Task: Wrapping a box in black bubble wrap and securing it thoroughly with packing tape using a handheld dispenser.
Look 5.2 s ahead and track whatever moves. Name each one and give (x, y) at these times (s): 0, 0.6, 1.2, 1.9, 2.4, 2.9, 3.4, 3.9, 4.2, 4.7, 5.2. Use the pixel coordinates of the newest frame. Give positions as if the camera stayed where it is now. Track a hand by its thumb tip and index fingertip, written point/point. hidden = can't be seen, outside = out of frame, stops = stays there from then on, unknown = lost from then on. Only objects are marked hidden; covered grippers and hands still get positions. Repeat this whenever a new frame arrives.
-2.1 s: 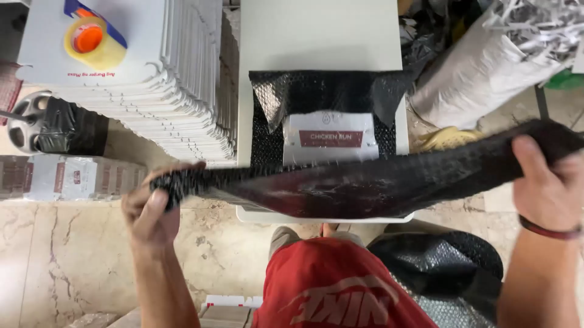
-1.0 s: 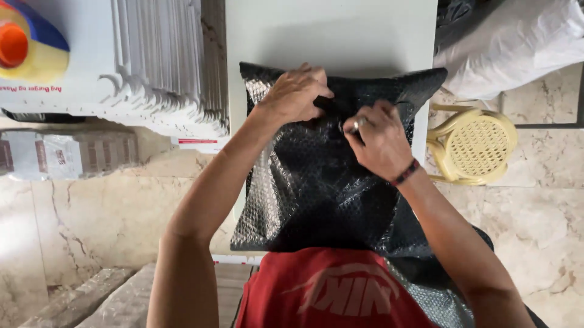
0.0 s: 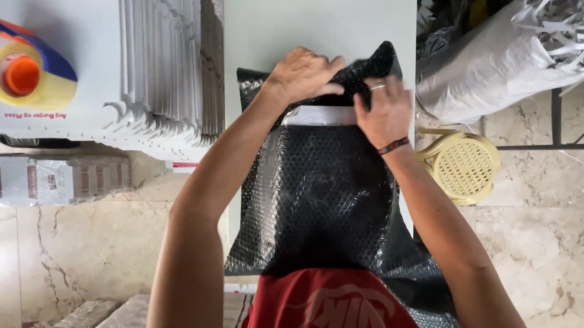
black bubble wrap sheet: (324, 178) (317, 189) (322, 188) (316, 186) (312, 181) (306, 174) (306, 182) (308, 183) (307, 201) (305, 194) (317, 190)
left hand: (342, 95)/(333, 63) (330, 137)/(343, 128) (257, 147)/(247, 160) (261, 169)/(232, 133) (268, 140)/(258, 120) (235, 128)/(260, 142) (235, 138)/(240, 135) (232, 128)/(239, 124) (256, 171)/(241, 149) (344, 206)/(333, 166) (332, 179)/(331, 168)
right hand: (356, 91)/(367, 82) (350, 128)/(345, 119) (344, 135)/(338, 125) (341, 150)/(329, 133) (335, 156)/(324, 137) (324, 153)/(321, 138) (325, 156)/(322, 141) (326, 143)/(327, 128) (330, 132)/(336, 126) (332, 119)/(338, 110) (323, 160)/(322, 147)

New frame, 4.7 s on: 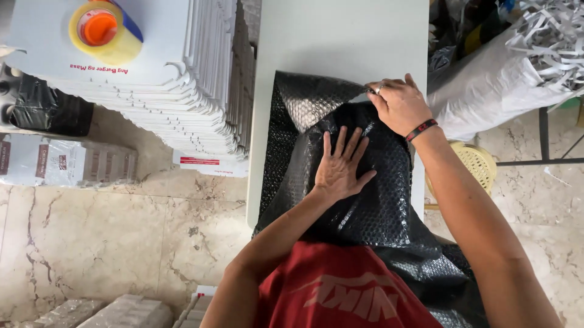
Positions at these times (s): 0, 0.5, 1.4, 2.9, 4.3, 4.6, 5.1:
black bubble wrap sheet: (338, 164) (346, 164) (338, 151) (340, 158) (367, 160) (366, 161) (360, 161)
left hand: (376, 172)/(366, 137) (359, 156)/(358, 146) (284, 122)/(282, 125) (282, 108)/(278, 109) (288, 107)/(273, 90) (289, 106)/(274, 95) (294, 109)/(275, 104)
right hand: (368, 94)/(372, 89) (356, 132)/(355, 122) (354, 131)/(353, 118) (432, 134)/(398, 152) (470, 123)/(473, 126) (470, 123)/(473, 124) (455, 128)/(454, 132)

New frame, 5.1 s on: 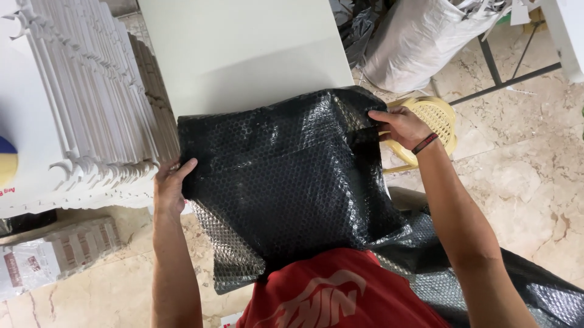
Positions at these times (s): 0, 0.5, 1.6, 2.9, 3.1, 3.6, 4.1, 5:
black bubble wrap sheet: (287, 182) (298, 182) (293, 177) (268, 181) (278, 178) (283, 186) (282, 188) (264, 184)
left hand: (199, 158)/(183, 156) (191, 155)/(178, 159) (203, 167)/(183, 150) (193, 175)/(159, 158) (299, 206)/(292, 186) (306, 180)/(295, 165) (282, 178)/(286, 171) (200, 159)/(199, 156)
right hand: (369, 115)/(371, 118) (367, 102)/(376, 104) (362, 127)/(373, 103) (281, 150)/(271, 141) (280, 150)/(272, 141) (283, 153)/(285, 148) (285, 157)/(283, 151) (278, 168)/(264, 155)

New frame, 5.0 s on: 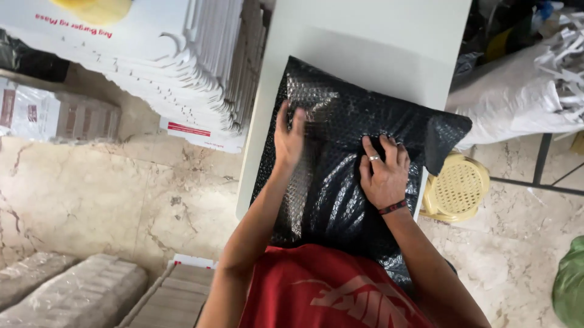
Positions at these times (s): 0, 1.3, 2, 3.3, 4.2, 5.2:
black bubble wrap sheet: (345, 164) (359, 173) (362, 176) (365, 180) (366, 178) (345, 173)
left hand: (303, 107)/(288, 102) (366, 159)/(388, 132) (368, 150)/(377, 147) (365, 152)/(377, 148) (366, 153)/(376, 148) (359, 167)/(368, 155)
right hand: (366, 157)/(364, 138) (369, 158)/(372, 148) (372, 180)/(383, 162) (373, 176)/(385, 162) (444, 173)/(442, 170) (384, 169)/(380, 159)

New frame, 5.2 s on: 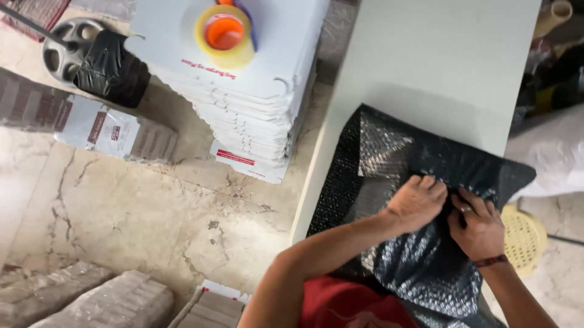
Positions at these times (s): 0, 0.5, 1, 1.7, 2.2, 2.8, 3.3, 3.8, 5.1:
black bubble wrap sheet: (415, 210) (380, 192) (401, 198) (402, 208) (399, 207) (400, 202) (399, 200) (404, 206) (407, 200)
blue and orange tape dispenser with tape roll: (225, 33) (225, 33) (347, 55) (474, 208) (471, 219) (471, 249) (506, 229) outside (448, 261)
left hand: (431, 205)/(440, 193) (420, 199)/(438, 190) (423, 211)/(426, 200) (425, 205)/(442, 194) (426, 205)/(434, 198) (436, 209)/(452, 198) (437, 207)/(455, 196) (435, 220)/(460, 207) (430, 222)/(435, 222)
right hand: (458, 208)/(454, 198) (208, 28)/(248, 7) (353, 57)/(334, 42) (479, 211)/(486, 187) (466, 217)/(476, 200) (454, 235)/(468, 235) (474, 213)/(498, 230) (575, 280)/(578, 300) (439, 284)/(466, 258)

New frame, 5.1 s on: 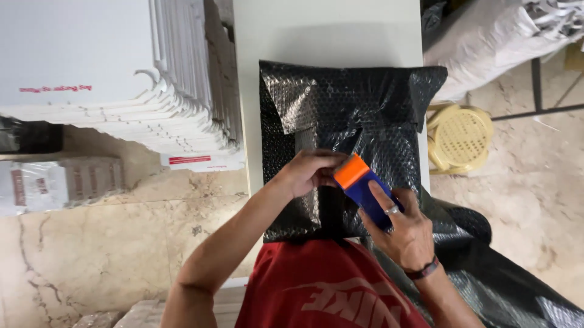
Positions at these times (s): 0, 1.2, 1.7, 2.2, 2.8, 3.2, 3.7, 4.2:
blue and orange tape dispenser with tape roll: (367, 191) (356, 189) (345, 156) (337, 151) (337, 167) (334, 166) (351, 136) (463, 217)
left hand: (342, 161)/(349, 159) (333, 147)/(338, 153) (342, 111)/(339, 109) (331, 111)/(344, 94) (333, 113)/(343, 100) (337, 131)/(348, 111) (336, 134)/(350, 113) (331, 184)/(348, 146)
right hand: (364, 215)/(375, 184) (351, 207)/(362, 181) (337, 156)/(353, 134) (329, 139)/(347, 124) (326, 164)/(346, 144) (323, 160)/(346, 144) (323, 120)/(350, 129) (444, 180)/(468, 204)

